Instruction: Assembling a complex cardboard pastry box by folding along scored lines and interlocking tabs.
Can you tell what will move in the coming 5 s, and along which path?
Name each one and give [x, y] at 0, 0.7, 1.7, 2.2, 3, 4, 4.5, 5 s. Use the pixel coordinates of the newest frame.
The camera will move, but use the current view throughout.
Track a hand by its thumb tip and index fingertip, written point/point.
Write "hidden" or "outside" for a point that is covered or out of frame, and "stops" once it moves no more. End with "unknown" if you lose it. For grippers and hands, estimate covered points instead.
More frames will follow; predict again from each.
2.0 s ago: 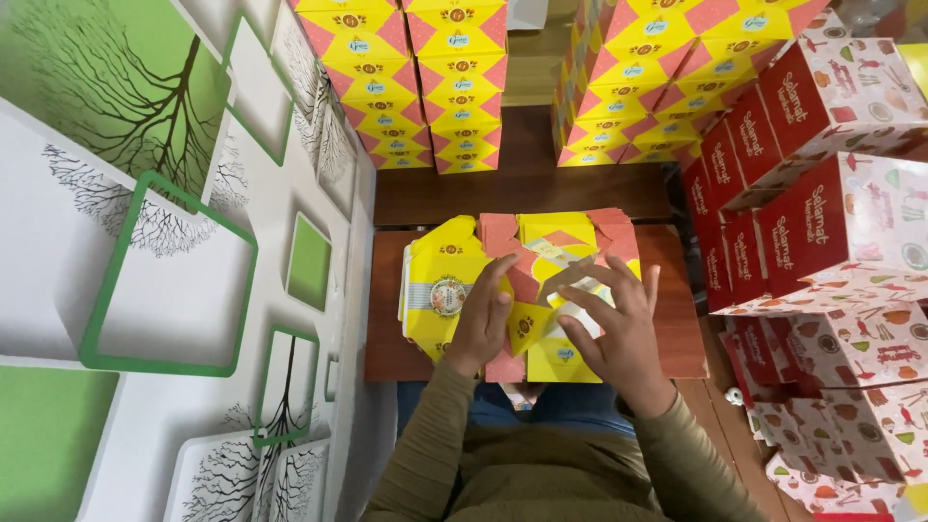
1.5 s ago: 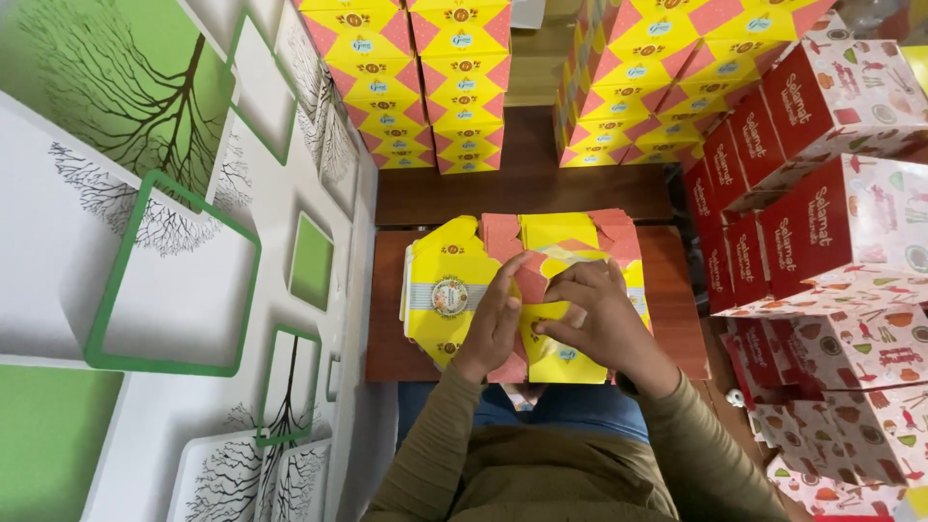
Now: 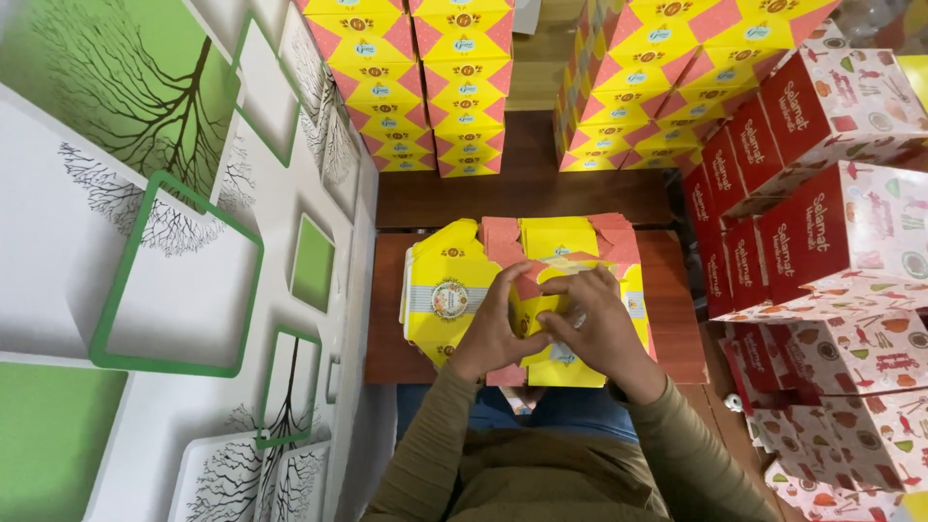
yellow and pink pastry box: [551, 302] [554, 303] [550, 300] [540, 299] [550, 294] [546, 312] [544, 282] [557, 174]
left hand: [559, 339]/[534, 263] [552, 340]/[524, 268] [546, 337]/[515, 266] [526, 346]/[488, 285] [544, 335]/[504, 280] [509, 306]/[514, 269] [465, 267]/[472, 242] [500, 289]/[486, 263]
right hand: [542, 319]/[541, 291] [560, 308]/[552, 290] [557, 305]/[562, 283] [600, 301]/[603, 274] [608, 285]/[611, 265] [603, 295]/[588, 264] [585, 290]/[600, 255] [568, 192]/[607, 187]

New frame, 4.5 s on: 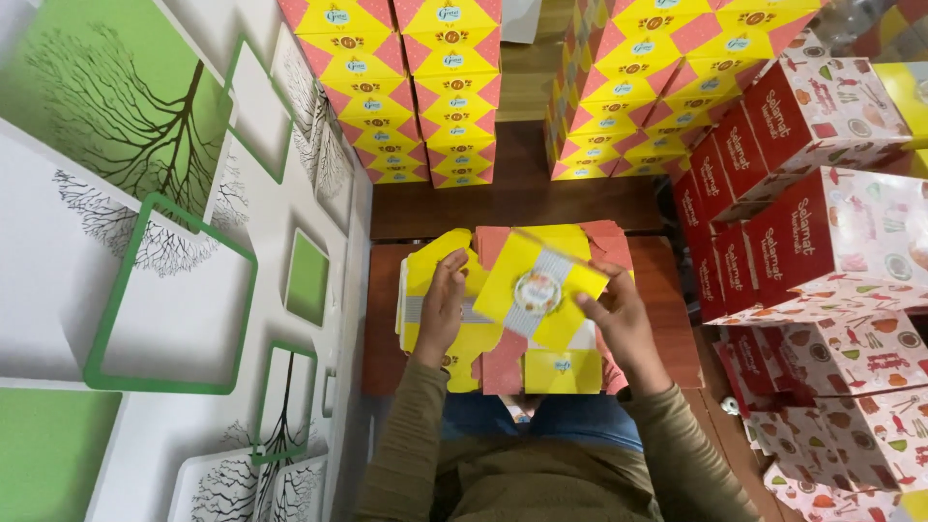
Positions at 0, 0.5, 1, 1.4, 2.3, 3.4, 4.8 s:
yellow and pink pastry box: [538, 290] [549, 184] [530, 178] [536, 176] [531, 176] [538, 184] [523, 156]
left hand: [459, 277]/[467, 253] [495, 298]/[481, 272] stops
right hand: [579, 297]/[593, 262] [560, 201]/[599, 195] [544, 186]/[579, 192] [549, 182]/[572, 198] [547, 182]/[559, 202] [568, 173]/[563, 191] [540, 164]/[555, 189]

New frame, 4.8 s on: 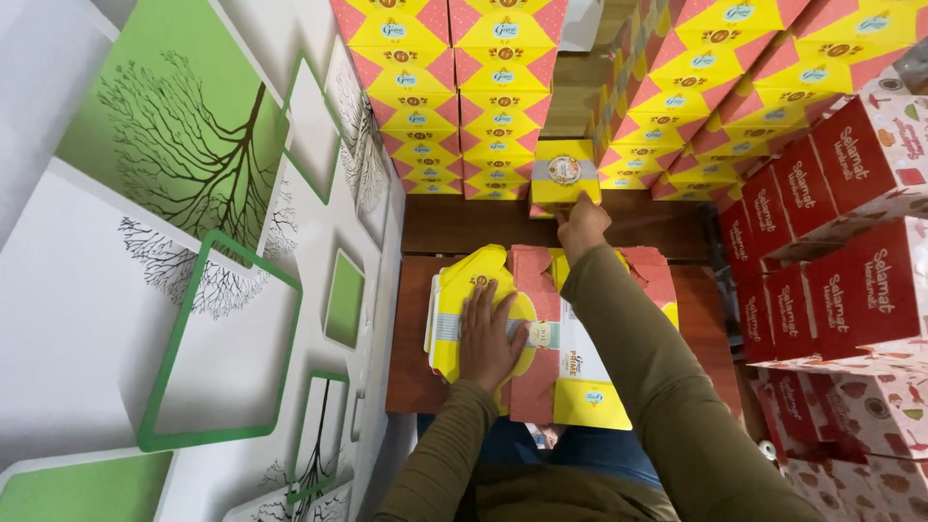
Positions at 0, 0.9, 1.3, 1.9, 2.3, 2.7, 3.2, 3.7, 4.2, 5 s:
die-cut cardboard box blank: [548, 334] [548, 334] [555, 335] [561, 339] [571, 337] [595, 306] [610, 308] [584, 322] [560, 340] [559, 341]
left hand: [528, 323]/[516, 296] [527, 324]/[518, 295] [466, 328]/[449, 301] [465, 338]/[440, 314] [461, 337]/[451, 325] [438, 312]/[436, 304] [443, 321]/[439, 319] [436, 325]/[437, 337] [403, 350]/[424, 329] [522, 454]/[534, 378]
right hand: [584, 188]/[596, 212] [620, 230]/[622, 215] [651, 344]/[680, 314] [661, 343]/[686, 326] [688, 340]/[702, 337] [725, 328]/[746, 320] [729, 333]/[747, 320] [704, 348]/[721, 333] [699, 361]/[683, 346] [615, 457]/[596, 381]

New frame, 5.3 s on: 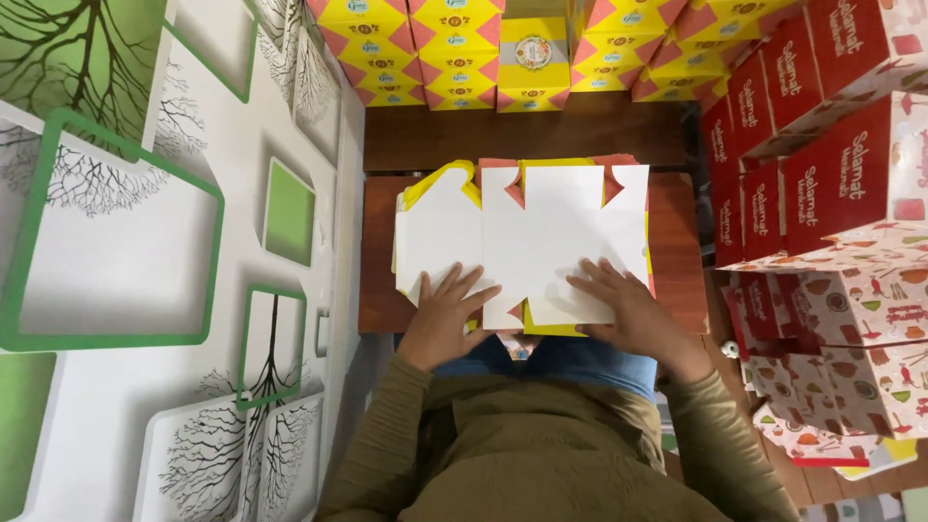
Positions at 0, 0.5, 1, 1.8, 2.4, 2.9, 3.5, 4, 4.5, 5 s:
left hand: [492, 332]/[501, 290] [504, 274]/[475, 225] [547, 269]/[521, 224] [552, 269]/[534, 226] [555, 270]/[536, 226] [554, 270]/[535, 226] [554, 272]/[538, 228] [552, 272]/[523, 223] [556, 273]/[547, 231] [555, 273]/[546, 232]
right hand: [579, 333]/[568, 281] [574, 282]/[578, 247] [568, 275]/[580, 245] [622, 344]/[602, 292] [601, 264]/[607, 232] [586, 278]/[613, 234] [552, 233]/[586, 188] [604, 211]/[630, 171] [597, 230]/[613, 201] [641, 224]/[640, 208]

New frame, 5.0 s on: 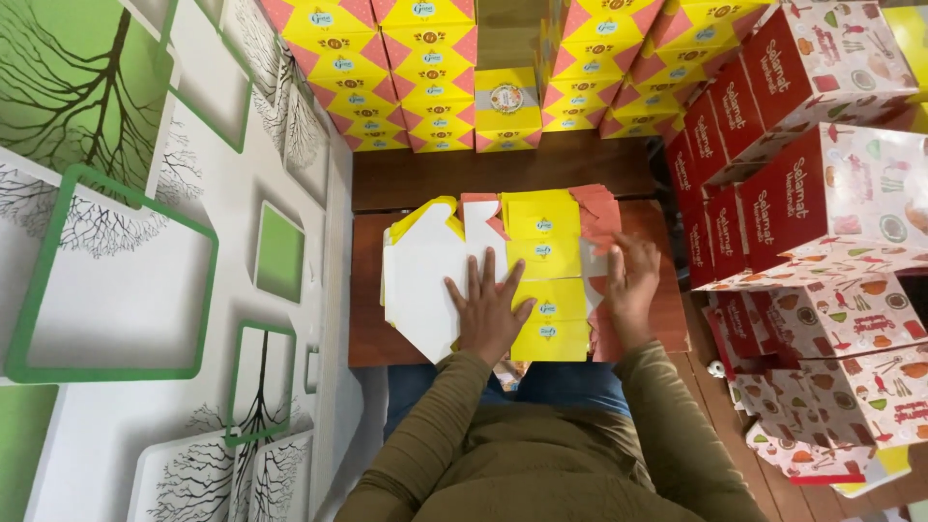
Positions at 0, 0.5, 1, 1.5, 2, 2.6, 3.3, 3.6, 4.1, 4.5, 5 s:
left hand: [536, 298]/[524, 259] [533, 301]/[525, 266] [440, 355]/[448, 302] [451, 274]/[421, 241] [440, 269]/[435, 255] [482, 255]/[460, 227] [486, 274]/[488, 255] [479, 269]/[480, 242] [526, 348]/[527, 318] [531, 312]/[495, 271] [521, 294]/[518, 287]
right hand: [613, 247]/[611, 233] [570, 270]/[575, 246] [550, 284]/[562, 244] [548, 285]/[564, 244] [549, 282]/[566, 242] [549, 282]/[565, 242] [548, 284]/[565, 242] [577, 282]/[605, 237] [606, 314]/[621, 296] [617, 317]/[613, 312] [581, 306]/[586, 295]

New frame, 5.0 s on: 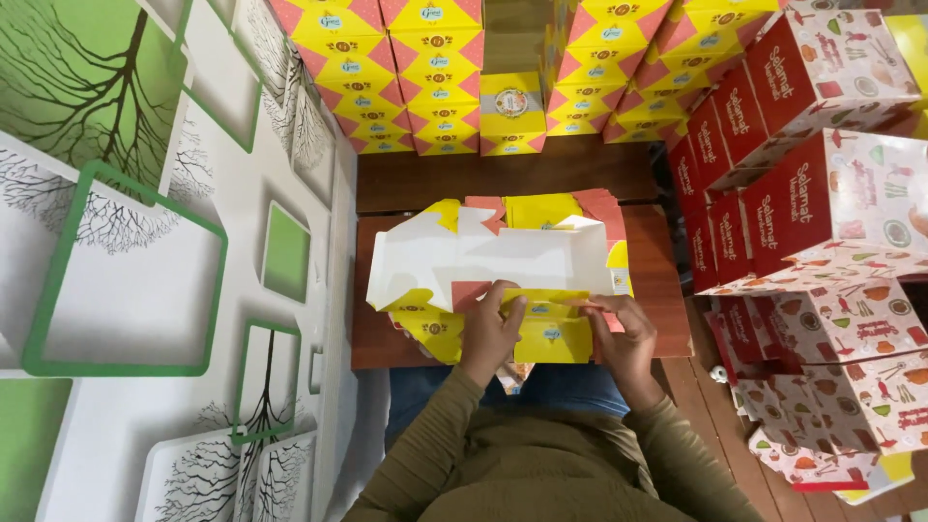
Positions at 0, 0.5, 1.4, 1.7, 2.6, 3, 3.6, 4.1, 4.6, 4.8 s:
die-cut cardboard box blank: [500, 265] [498, 255] [496, 258] [489, 264] [484, 259] [497, 235] [564, 268] [574, 240] stops
left hand: [525, 297]/[523, 290] [527, 290]/[522, 285] [522, 328]/[500, 292] [512, 332]/[506, 310] [522, 294]/[543, 293] [545, 302]/[549, 312] [528, 312]/[532, 296] [523, 293]/[514, 276] [531, 291]/[527, 276] [536, 296]/[532, 281]
right hand: [586, 309]/[590, 299] [580, 297]/[589, 289] [583, 275]/[591, 255] [586, 276]/[581, 269] [556, 323]/[547, 310] [569, 323]/[552, 305] [599, 263]/[616, 231] [575, 281]/[593, 254] [565, 283]/[571, 269] [559, 287]/[558, 274]

